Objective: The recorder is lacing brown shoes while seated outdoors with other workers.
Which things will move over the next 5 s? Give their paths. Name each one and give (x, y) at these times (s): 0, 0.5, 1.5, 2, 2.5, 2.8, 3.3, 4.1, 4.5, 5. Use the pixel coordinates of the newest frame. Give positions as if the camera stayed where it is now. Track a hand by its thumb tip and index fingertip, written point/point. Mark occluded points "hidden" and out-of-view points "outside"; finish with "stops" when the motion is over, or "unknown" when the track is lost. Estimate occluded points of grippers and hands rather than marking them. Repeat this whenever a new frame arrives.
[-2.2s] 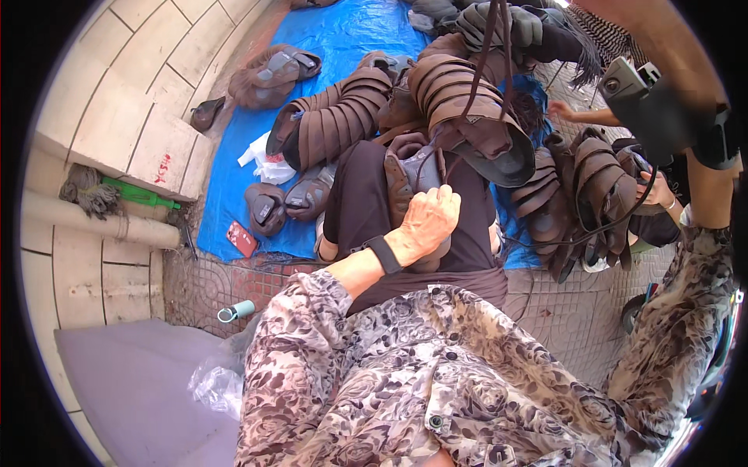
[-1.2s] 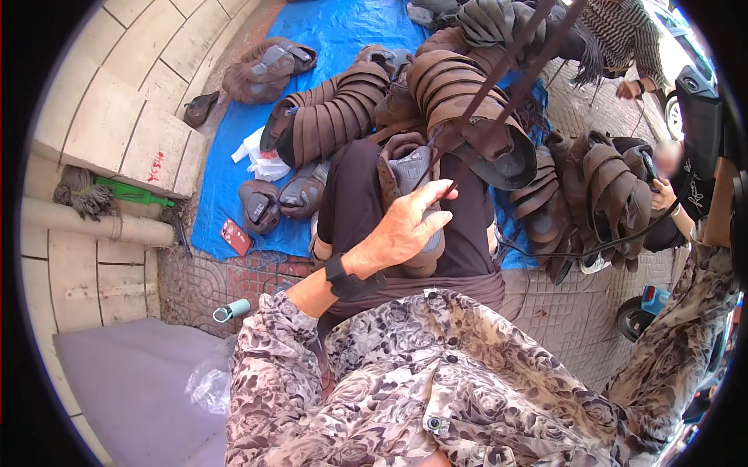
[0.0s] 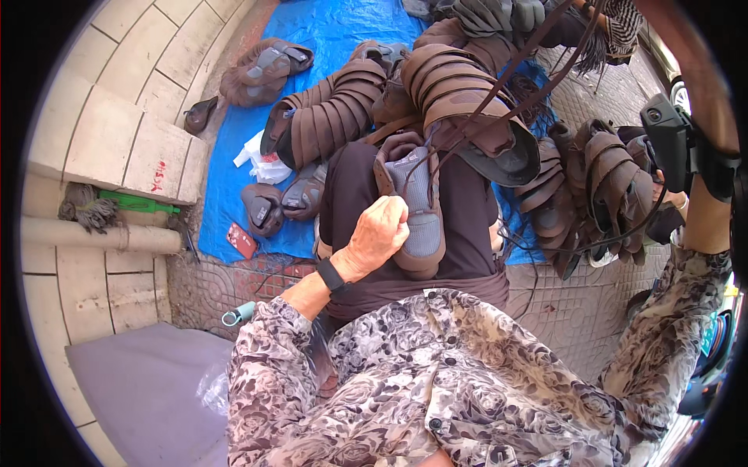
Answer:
brown shoelace: (429, 181) (441, 186) (424, 197) (418, 200) (409, 205) (410, 207) (407, 208) (412, 206) (426, 211) (428, 212)
left hand: (401, 218)/(401, 214) (422, 215)/(426, 207) (452, 220)/(452, 181) (225, 178)/(241, 185) (372, 187)/(368, 176) (382, 203)/(374, 206) (216, 264)/(216, 260) (301, 170)/(299, 156) (425, 184)/(425, 185) (424, 186)/(428, 188)

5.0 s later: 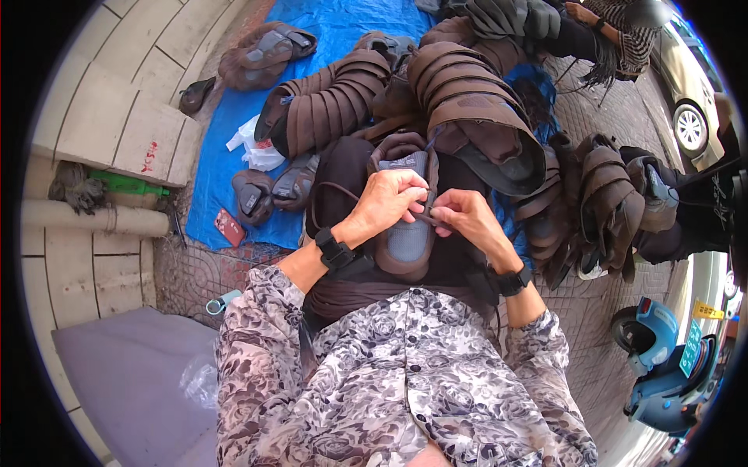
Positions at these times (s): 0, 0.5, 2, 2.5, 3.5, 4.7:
brown shoelace: (423, 216) (396, 213) (413, 207) (404, 217) (425, 209) (409, 203)
left hand: (422, 189)/(425, 191) (376, 188)/(378, 187) (384, 210)/(391, 208) (376, 219)/(388, 218) (393, 195)/(393, 193) (320, 177)/(312, 171)
right hand: (435, 207)/(436, 214) (428, 199)/(427, 184) (539, 107)/(545, 111) (436, 182)/(438, 178) (441, 206)/(434, 186) (454, 200)/(456, 195)

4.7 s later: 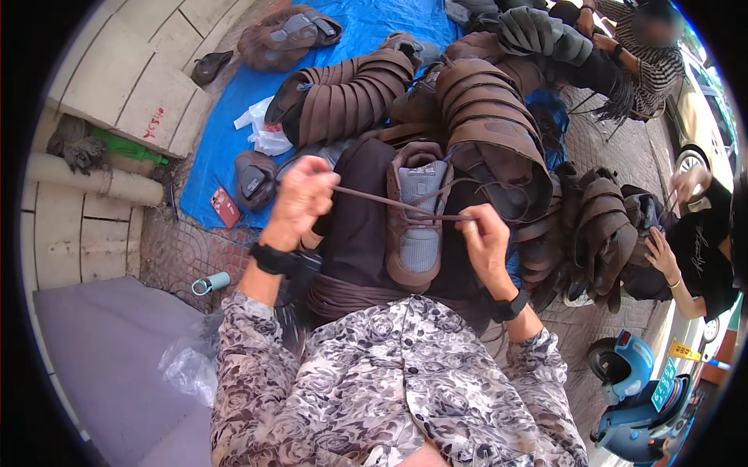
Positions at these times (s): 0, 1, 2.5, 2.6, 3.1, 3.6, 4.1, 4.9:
brown shoelace: (418, 214) (413, 220) (434, 215) (434, 215) (401, 218) (401, 221) (412, 217) (418, 213)
left hand: (333, 175)/(325, 168) (233, 234)/(235, 231) (440, 194)/(441, 195) (441, 194)/(442, 195) (390, 205)/(389, 207) (388, 200)/(383, 200) (391, 198)/(386, 194) (387, 189)/(381, 186)
right hand: (461, 217)/(463, 212) (602, 239)/(599, 236) (443, 206)/(444, 210) (444, 207)/(444, 210) (415, 212)/(409, 195) (413, 213)/(399, 196) (438, 188)/(440, 186) (509, 171)/(502, 173)

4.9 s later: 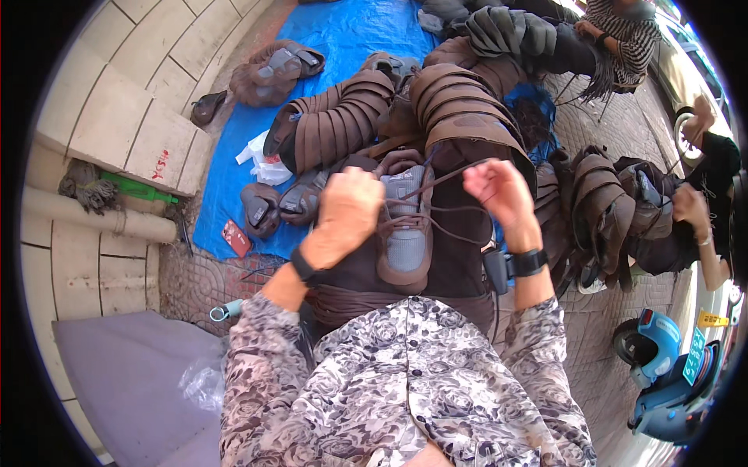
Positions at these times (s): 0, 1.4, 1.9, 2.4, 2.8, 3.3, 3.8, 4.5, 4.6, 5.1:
left hand: (375, 198)/(369, 196) (247, 167)/(243, 162) (382, 233)/(380, 221) (379, 212)/(392, 192) (390, 213)/(388, 205) (265, 238)/(267, 234) (252, 205)/(255, 202) (418, 181)/(419, 185) (423, 183)/(424, 187) (373, 202)/(375, 202)
right hand: (490, 163)/(483, 167) (433, 206)/(430, 188) (525, 187)/(529, 190) (435, 200)/(440, 209) (462, 184)/(465, 201) (594, 210)/(591, 203) (541, 236)/(540, 226) (440, 202)/(438, 202) (441, 200)/(439, 199) (411, 202)/(411, 188)

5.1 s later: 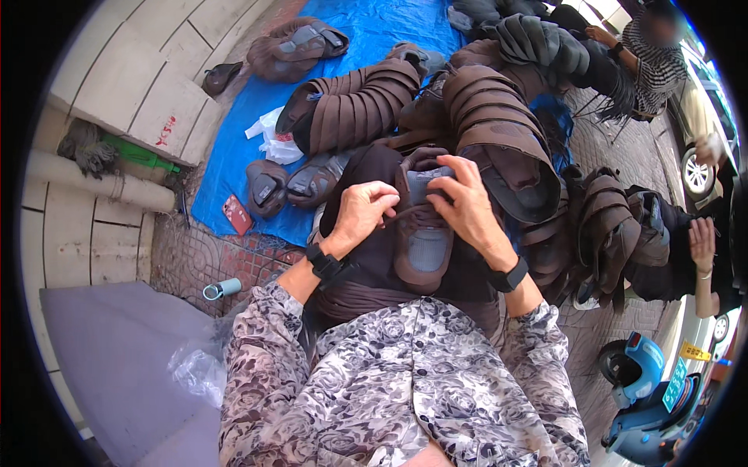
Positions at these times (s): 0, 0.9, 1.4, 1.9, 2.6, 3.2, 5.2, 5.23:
left hand: (394, 195)/(395, 196) (397, 192)/(391, 186) (438, 194)/(441, 187) (423, 191)/(419, 188) (429, 173)/(427, 172) (437, 174)/(443, 168) (439, 170)/(438, 175) (439, 169)/(439, 174)
right hand: (435, 201)/(437, 187) (430, 193)/(428, 188) (458, 201)/(453, 176) (448, 202)/(445, 180) (430, 245)/(430, 238) (443, 202)/(445, 196) (437, 194)/(436, 188) (439, 194)/(437, 187)

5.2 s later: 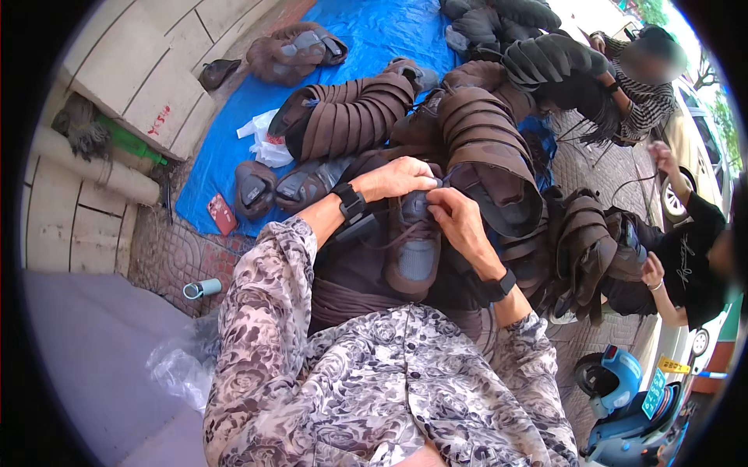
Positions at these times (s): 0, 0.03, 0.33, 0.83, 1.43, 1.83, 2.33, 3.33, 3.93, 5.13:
brown shoelace: (416, 228) (416, 227) (416, 227) (407, 216) (404, 235) (409, 229) (408, 228) (408, 227) (417, 223) (417, 225)
left hand: (433, 184)/(430, 188) (433, 182)/(432, 187) (433, 182)/(432, 184) (429, 158)/(433, 162) (419, 188)/(417, 183) (410, 206)/(410, 201) (416, 194)/(416, 191) (407, 205)/(410, 199) (413, 201)/(413, 193) (412, 206)/(413, 199)
right hand: (430, 206)/(430, 200) (432, 206)/(431, 199) (427, 204)/(427, 195) (369, 255)/(367, 249) (408, 241)/(417, 241) (410, 242)/(419, 242) (410, 242)/(419, 241) (409, 242)/(419, 242) (430, 213)/(433, 207) (430, 214)/(433, 214)

